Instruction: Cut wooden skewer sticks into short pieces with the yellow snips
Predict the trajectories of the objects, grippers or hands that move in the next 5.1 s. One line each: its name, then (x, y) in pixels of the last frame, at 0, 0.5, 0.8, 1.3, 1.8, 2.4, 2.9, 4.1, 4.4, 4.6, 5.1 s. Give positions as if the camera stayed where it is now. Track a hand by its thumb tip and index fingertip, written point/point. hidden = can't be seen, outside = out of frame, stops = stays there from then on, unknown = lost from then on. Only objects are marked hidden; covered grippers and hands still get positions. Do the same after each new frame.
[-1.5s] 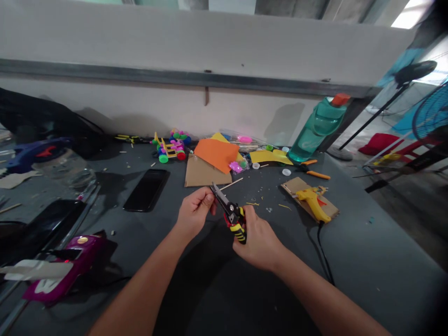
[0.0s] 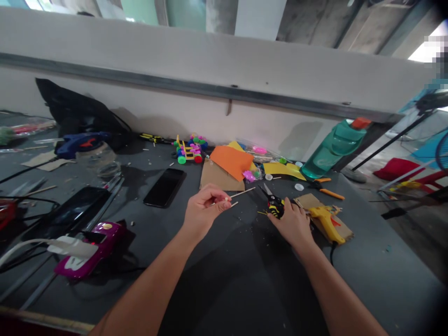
yellow and black snips: (275, 205) (271, 212) (256, 219) (256, 219) (254, 222) (251, 225) (275, 207) (283, 207) stops
long wooden skewer: (216, 200) (222, 201) (223, 204) (220, 204) (221, 202) (219, 201) (223, 189) (275, 209) stops
short wooden skewer piece: (234, 204) (234, 204) (234, 204) (234, 204) (234, 204) (234, 204) (234, 204) (238, 208) (250, 211) (256, 216) (257, 223)
left hand: (232, 202)/(229, 201) (231, 202)/(235, 203) (232, 201)/(233, 212) (230, 200)/(229, 212) (230, 200)/(234, 202) (228, 199)/(233, 204) (207, 181)/(205, 179) (235, 209)/(234, 210) (248, 212)/(246, 220) (256, 218)/(251, 227) (258, 219)/(256, 230)
right hand: (272, 213)/(286, 199) (267, 225)/(274, 200) (259, 234)/(261, 210) (260, 230)/(260, 208) (256, 238)/(257, 214) (255, 241)/(252, 217) (273, 213)/(282, 198) (271, 208)/(266, 207) (275, 206)/(271, 209) (266, 212)/(264, 207) (264, 214)/(263, 215)

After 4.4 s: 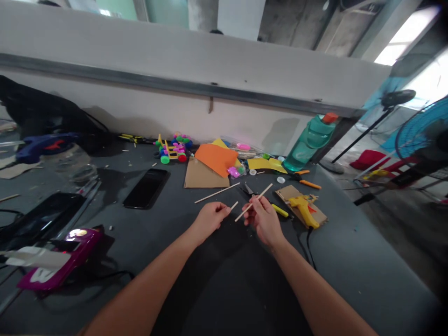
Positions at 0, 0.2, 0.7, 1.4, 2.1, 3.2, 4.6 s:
long wooden skewer: (253, 203) (255, 203) (254, 204) (250, 203) (250, 200) (256, 197) (229, 182)
short wooden skewer piece: (233, 206) (238, 210) (239, 217) (240, 217) (238, 214) (238, 215) hidden
left hand: (230, 207)/(229, 215) (237, 212)/(233, 221) (239, 213)/(238, 223) (239, 218)/(240, 228) (239, 222)/(237, 228) (239, 219)/(238, 225) (219, 201)/(222, 203)
right hand: (254, 199)/(252, 202) (246, 205)/(245, 201) (244, 207)/(244, 209) (242, 209)/(241, 212) (240, 212)/(236, 210) (241, 211)/(238, 210) (253, 212)/(267, 194)

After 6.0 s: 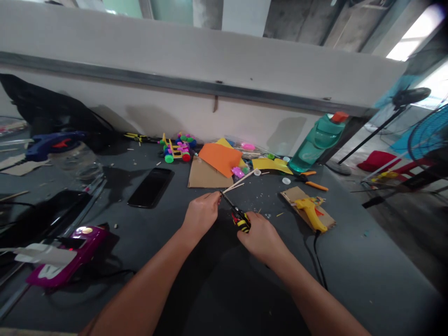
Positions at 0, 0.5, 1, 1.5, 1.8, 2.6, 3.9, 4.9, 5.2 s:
left hand: (215, 201)/(220, 206) (216, 200)/(220, 206) (221, 195)/(224, 199) (220, 196)/(224, 198) (220, 193)/(223, 198) (217, 195)/(222, 194) (219, 192)/(221, 199) (223, 196)/(224, 201) (224, 197)/(226, 201)

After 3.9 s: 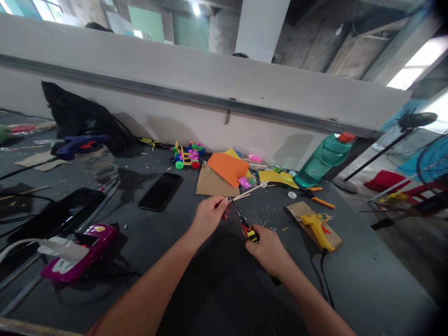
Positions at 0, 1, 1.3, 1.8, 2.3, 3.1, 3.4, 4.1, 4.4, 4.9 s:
yellow and black snips: (249, 231) (253, 231) (253, 231) (254, 231) (251, 230) (275, 212) (269, 216) (246, 226) stops
long wooden skewer: (247, 192) (250, 194) (251, 195) (251, 194) (250, 195) (234, 185) (229, 183) (239, 187) stops
left hand: (228, 201)/(229, 208) (232, 205)/(232, 210) (232, 207)/(234, 210) (232, 207)/(234, 211) (232, 206)/(233, 211) (223, 195)/(226, 202) (220, 194)/(222, 199) (224, 198)/(224, 202) stops
right hand: (251, 242)/(248, 239) (253, 243)/(248, 240) (253, 243)/(247, 239) (255, 244)/(249, 240) (253, 243)/(249, 241) (268, 220)/(263, 210) (260, 232)/(256, 220) (241, 239)/(248, 243) (242, 238)/(249, 245) (243, 243)/(248, 245)

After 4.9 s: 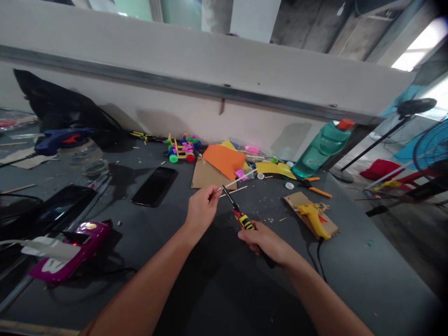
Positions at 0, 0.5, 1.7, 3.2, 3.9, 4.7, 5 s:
yellow and black snips: (244, 219) (243, 221) (243, 220) (269, 206) (270, 203) (272, 200) (267, 207)
long wooden skewer: (237, 180) (237, 179) (239, 183) (184, 167) (181, 163) (238, 201) (238, 201)
left hand: (220, 192)/(221, 195) (221, 190)/(221, 196) (222, 193)/(224, 201) (222, 193)/(225, 197) (220, 203)/(221, 212) (216, 193)/(219, 197) (227, 195)/(231, 197)
right hand: (240, 235)/(245, 236) (245, 241)/(246, 237) (245, 244)/(245, 239) (264, 214)/(281, 209) (195, 165)/(190, 167) (243, 197)/(244, 195) (271, 221)/(280, 206)

